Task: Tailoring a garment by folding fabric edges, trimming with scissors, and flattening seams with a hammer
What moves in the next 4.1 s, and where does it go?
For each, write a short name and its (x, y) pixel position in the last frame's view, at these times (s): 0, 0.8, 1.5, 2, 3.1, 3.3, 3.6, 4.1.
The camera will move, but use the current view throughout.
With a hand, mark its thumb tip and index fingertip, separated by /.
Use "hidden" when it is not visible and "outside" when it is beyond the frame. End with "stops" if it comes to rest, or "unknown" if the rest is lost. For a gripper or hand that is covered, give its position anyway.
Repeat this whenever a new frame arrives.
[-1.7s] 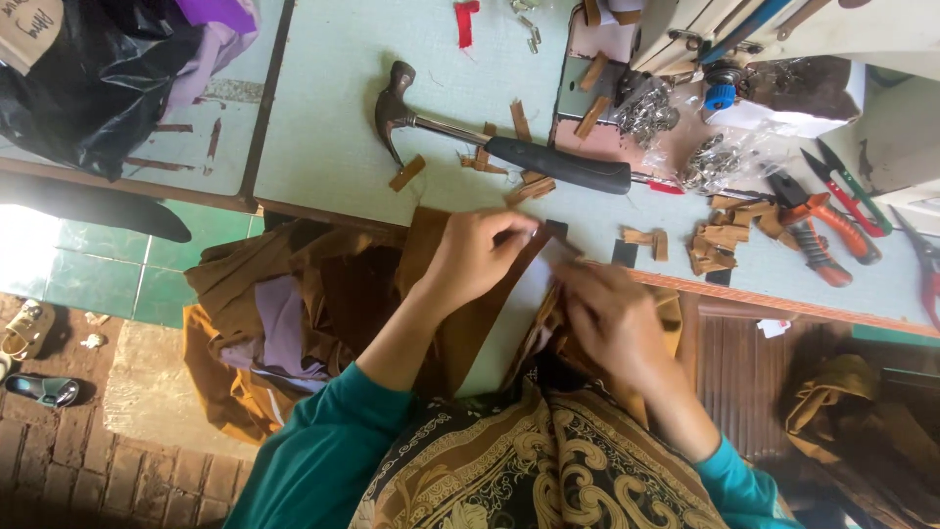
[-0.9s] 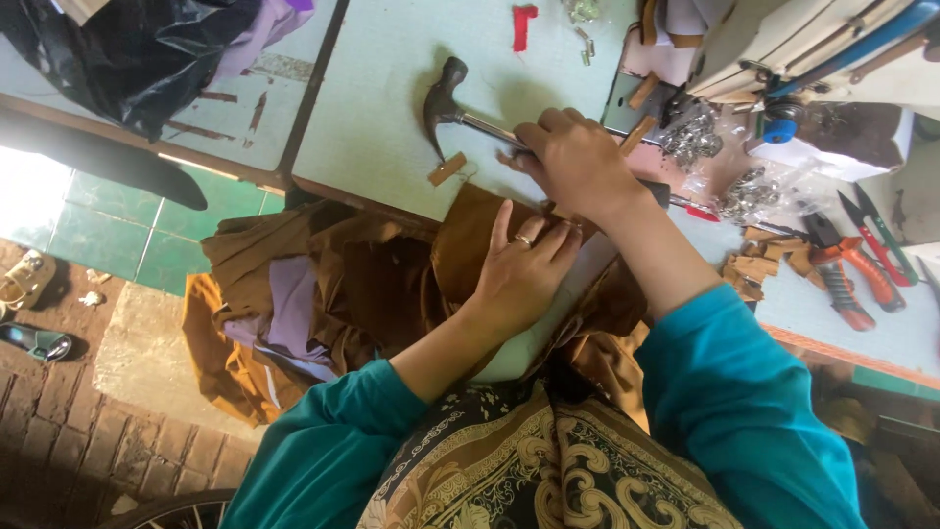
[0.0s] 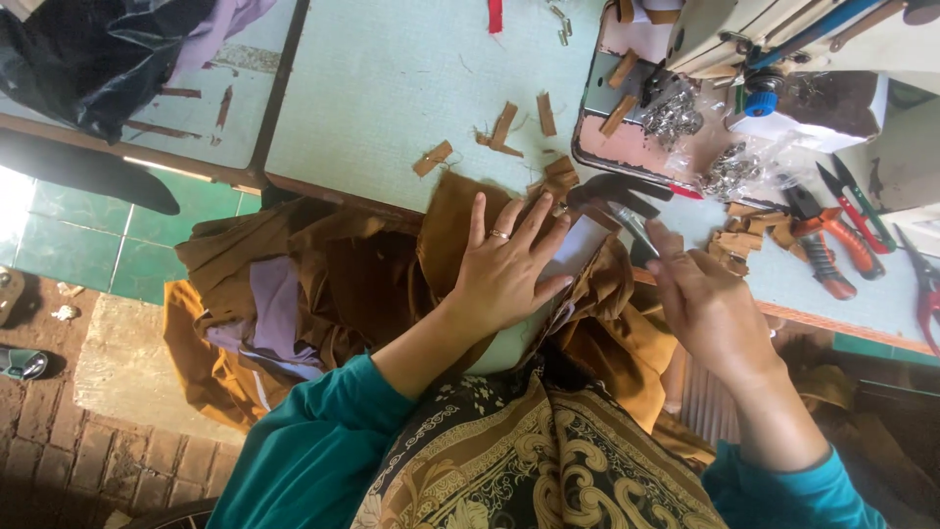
claw hammer with black grip: (656, 247) (649, 251) (645, 251) (646, 251) (632, 196) (585, 153) (550, 141) (557, 143)
left hand: (572, 277)/(566, 217) (566, 281)/(568, 222) (566, 283)/(567, 223) (564, 285)/(565, 222) (559, 283)/(565, 223) (558, 281)/(565, 223) (560, 284)/(564, 224) (554, 237)/(544, 219)
right hand: (652, 275)/(657, 222) (643, 266)/(635, 230) (637, 263)/(634, 215) (642, 265)/(637, 215) (629, 211)/(620, 171) (568, 159)/(556, 145) (531, 138)/(505, 119) (569, 155)/(566, 134)

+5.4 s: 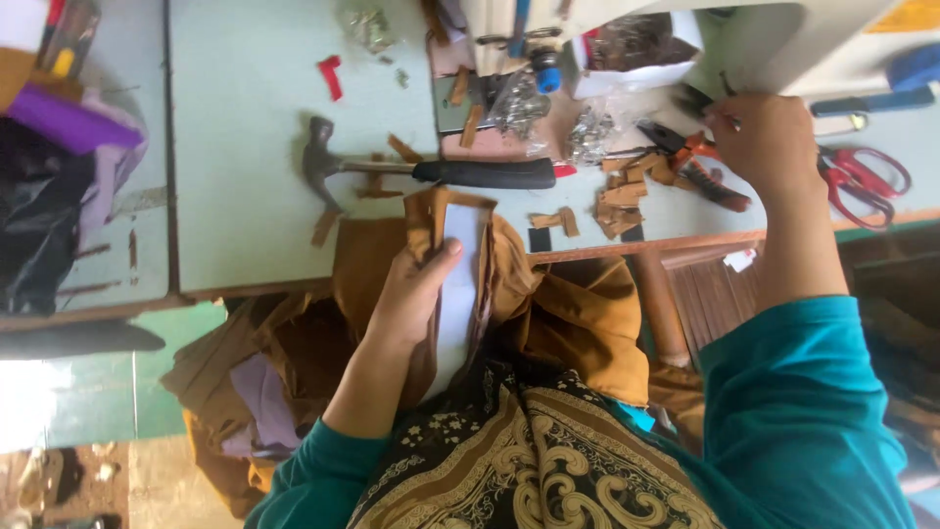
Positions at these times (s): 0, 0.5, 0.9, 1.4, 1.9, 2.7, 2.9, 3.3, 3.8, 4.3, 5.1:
brown garment with white-lined waistband: (463, 294) (446, 290) (448, 282) (442, 303) (465, 315) (456, 322) (455, 327) (459, 327) (461, 330) stops
red and green thread snips: (742, 110) (677, 152) (616, 190) (526, 248) (533, 249) (556, 311) (547, 315) (534, 288) (518, 255) hidden hidden
left hand: (456, 244)/(435, 270) (431, 221)/(442, 210) (413, 191)/(418, 193) (351, 246)/(335, 232) (476, 272)/(465, 257) (458, 281)/(452, 269) (458, 292)/(454, 275) (461, 295)/(461, 274) (477, 297)/(466, 252) (460, 280)/(455, 263) (464, 285)/(454, 257)
right hand: (714, 118)/(710, 112) (732, 99)/(742, 73) (524, 278)/(529, 246) (494, 242)/(491, 260) (497, 239)/(504, 255) (547, 297)/(517, 290) (516, 287)/(505, 307) (510, 279)/(505, 294) (492, 274)/(486, 256) (519, 263)/(502, 237) (487, 270)/(491, 274)

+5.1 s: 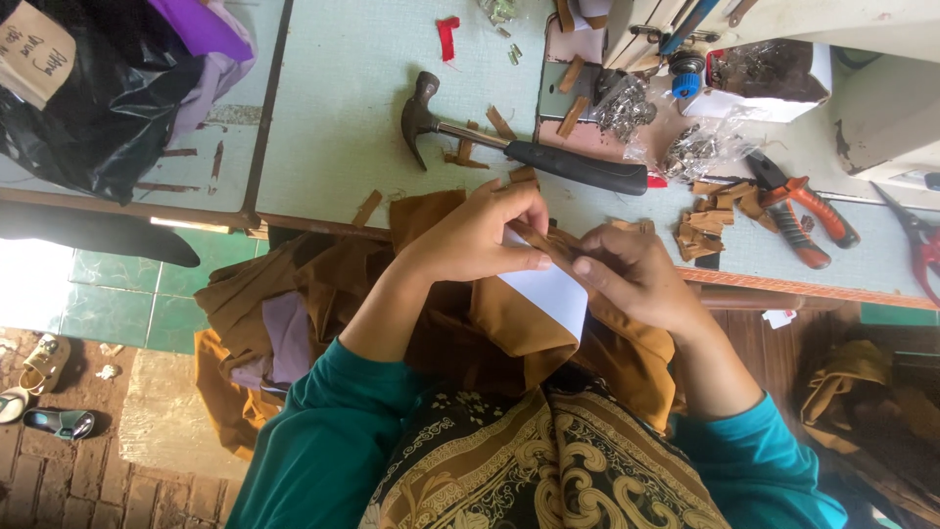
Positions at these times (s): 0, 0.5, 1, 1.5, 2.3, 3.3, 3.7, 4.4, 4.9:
brown garment with white-lined waistband: (538, 309) (541, 309) (559, 314) (566, 309) (572, 310) (568, 311) (573, 311) (576, 311) (575, 297)
red and green thread snips: hidden (588, 253) (628, 272) (720, 210) hidden (594, 248) (609, 248) (654, 227) (660, 210)
left hand: (545, 265)/(541, 235) (557, 246)/(558, 221) (555, 252)/(573, 228) (564, 258)/(573, 171) (578, 227)/(569, 180) (546, 231)/(556, 166) (569, 229)/(567, 174) (577, 231)/(577, 179) (564, 241)/(560, 209)
right hand: (575, 255)/(573, 261) (553, 275)/(561, 277) (584, 305)/(580, 262) (689, 191)/(672, 215) (604, 226)/(591, 231) (594, 253)/(603, 232) (609, 243)/(614, 229) (641, 227)/(636, 214) (623, 210)/(614, 221)

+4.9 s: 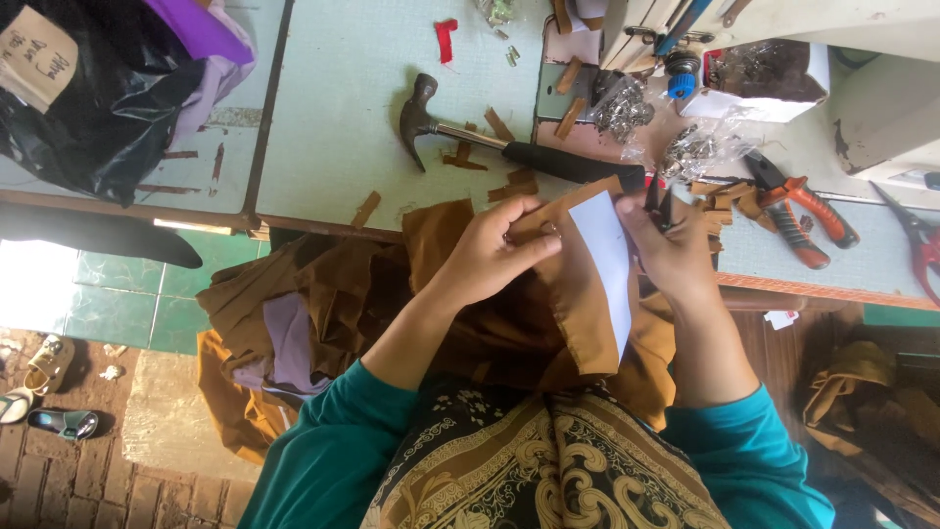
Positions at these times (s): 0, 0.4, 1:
red and green thread snips: (661, 210) (619, 229) (635, 246)
left hand: (565, 241)/(561, 209) (558, 247)/(559, 221) (573, 219)/(563, 208)
right hand: (624, 210)/(615, 221) (570, 234)/(581, 217) (611, 250)/(608, 204)

